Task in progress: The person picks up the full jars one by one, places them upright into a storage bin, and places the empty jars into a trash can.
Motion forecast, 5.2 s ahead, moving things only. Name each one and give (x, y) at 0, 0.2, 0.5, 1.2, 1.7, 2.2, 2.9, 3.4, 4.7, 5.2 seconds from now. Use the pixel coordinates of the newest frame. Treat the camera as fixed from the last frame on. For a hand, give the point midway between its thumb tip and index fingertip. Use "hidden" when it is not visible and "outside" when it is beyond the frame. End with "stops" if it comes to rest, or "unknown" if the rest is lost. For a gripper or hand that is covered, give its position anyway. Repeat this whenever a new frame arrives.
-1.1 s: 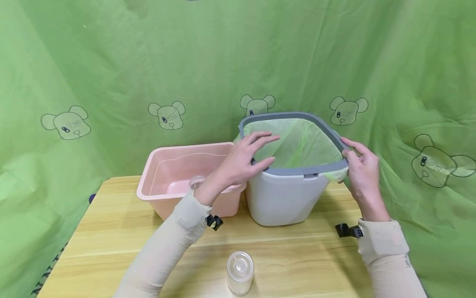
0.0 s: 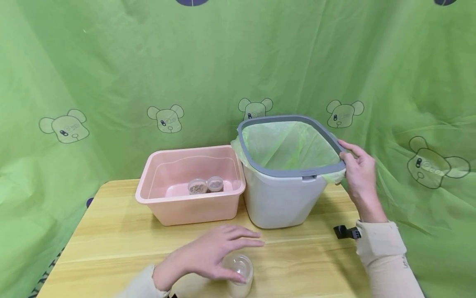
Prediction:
empty clear plastic jar: (240, 276) (240, 276) (240, 278) (243, 244) (229, 196) (220, 157) (252, 137) (272, 145) (267, 155) (267, 155)
left hand: (267, 260) (265, 271) (263, 278) (262, 239) (241, 186) (220, 143) (252, 122) (277, 133) (279, 144) (279, 144)

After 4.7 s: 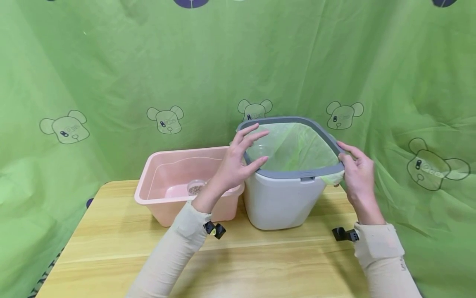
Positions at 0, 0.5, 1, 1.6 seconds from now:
left hand: (278, 145) (278, 145) (275, 147) (239, 157)

